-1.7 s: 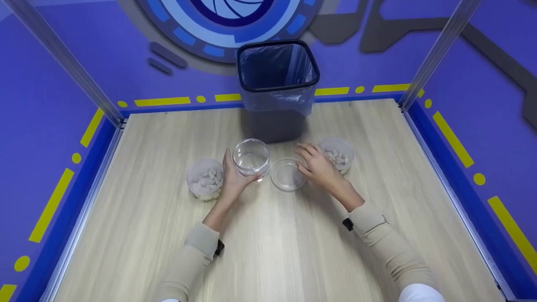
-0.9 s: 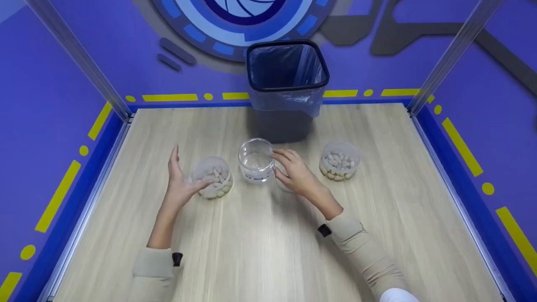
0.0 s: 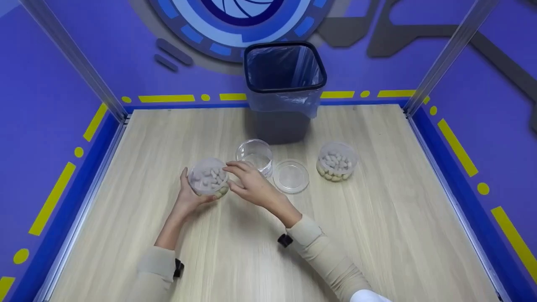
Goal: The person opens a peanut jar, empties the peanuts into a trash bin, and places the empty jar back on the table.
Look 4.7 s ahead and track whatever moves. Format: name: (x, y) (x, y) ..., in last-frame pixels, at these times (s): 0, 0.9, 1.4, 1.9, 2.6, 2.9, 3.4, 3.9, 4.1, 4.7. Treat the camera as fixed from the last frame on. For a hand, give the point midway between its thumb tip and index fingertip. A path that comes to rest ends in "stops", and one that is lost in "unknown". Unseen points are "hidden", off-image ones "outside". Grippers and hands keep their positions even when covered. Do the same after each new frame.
clear plastic peanut jar: (210, 180) (204, 162) (222, 144) (247, 139) (249, 139) (248, 141) (252, 148) (254, 145) (254, 145) (251, 149)
round translucent jar lid: (208, 174) (205, 155) (226, 138) (254, 135) (266, 140) (264, 141) (262, 149) (267, 147) (268, 146) (265, 151)
left hand: (203, 185) (205, 167) (222, 150) (248, 146) (258, 151) (256, 151) (259, 155) (257, 150) (256, 147) (258, 155)
right hand: (230, 178) (231, 167) (253, 148) (263, 136) (265, 140) (263, 143) (261, 152) (267, 142) (269, 141) (261, 152)

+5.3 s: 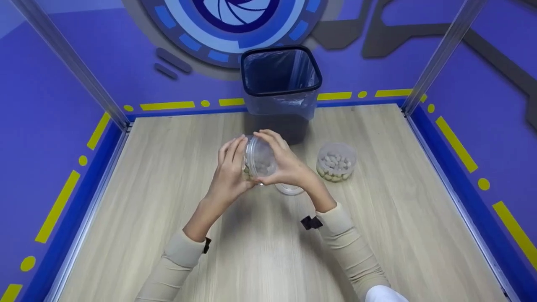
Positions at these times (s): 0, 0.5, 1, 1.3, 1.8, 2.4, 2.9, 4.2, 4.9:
clear plastic peanut jar: (248, 157) (244, 155) (229, 154) (217, 153) (209, 147) (204, 144) (204, 146) (209, 147) (229, 148)
round translucent jar lid: (261, 156) (267, 157) (265, 162) (251, 169) (233, 185) (221, 182) (211, 184) (221, 181) (221, 181)
left hand: (259, 163) (248, 162) (228, 162) (217, 160) (210, 156) (205, 154) (205, 155) (211, 157) (228, 156)
right hand: (258, 161) (263, 160) (264, 164) (251, 172) (230, 185) (222, 182) (220, 184) (235, 170) (297, 132)

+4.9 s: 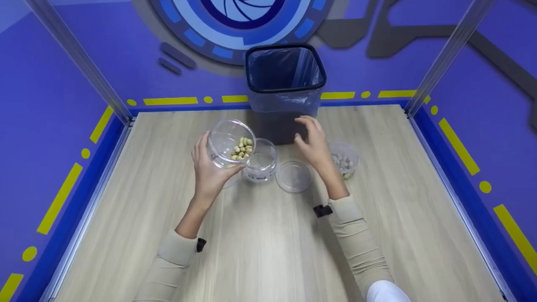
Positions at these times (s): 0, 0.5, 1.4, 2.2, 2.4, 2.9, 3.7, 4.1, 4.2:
clear plastic peanut jar: (232, 144) (239, 142) (241, 139) (241, 135) (239, 126) (246, 73) (270, 40) (266, 44) (265, 45)
left hand: (230, 152) (238, 151) (240, 147) (240, 143) (238, 133) (245, 81) (271, 43) (267, 48) (266, 48)
right hand: (300, 130) (330, 101) (325, 80) (322, 83) stops

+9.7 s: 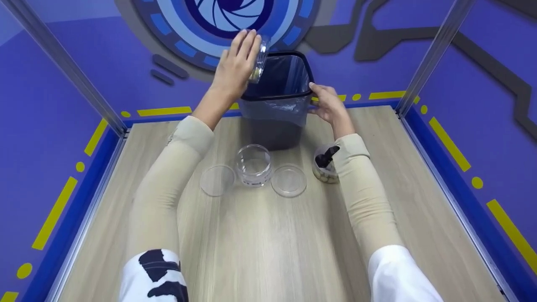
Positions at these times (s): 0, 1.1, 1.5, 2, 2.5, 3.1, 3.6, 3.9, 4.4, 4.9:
clear plastic peanut jar: (256, 59) (251, 56) (250, 57) (249, 58) (247, 58) (246, 65) (224, 66) (216, 83) (198, 124) (177, 151)
left hand: (254, 57) (248, 55) (248, 56) (248, 57) (245, 57) (243, 64) (224, 73) (217, 91) (200, 131) (181, 157)

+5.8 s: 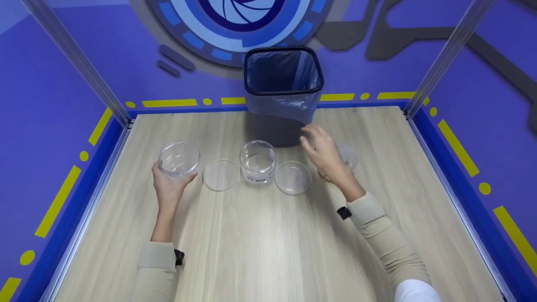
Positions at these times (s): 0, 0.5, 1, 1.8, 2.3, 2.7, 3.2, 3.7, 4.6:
clear plastic peanut jar: (179, 161) (179, 167) (185, 170) stops
left hand: (182, 169) (181, 175) (185, 178) (186, 176) (218, 168) (267, 169) (314, 186) (328, 172) (334, 168)
right hand: (305, 136) (272, 169) (263, 175) (258, 176) (283, 170) (319, 163) (347, 163) (354, 164) (353, 164)

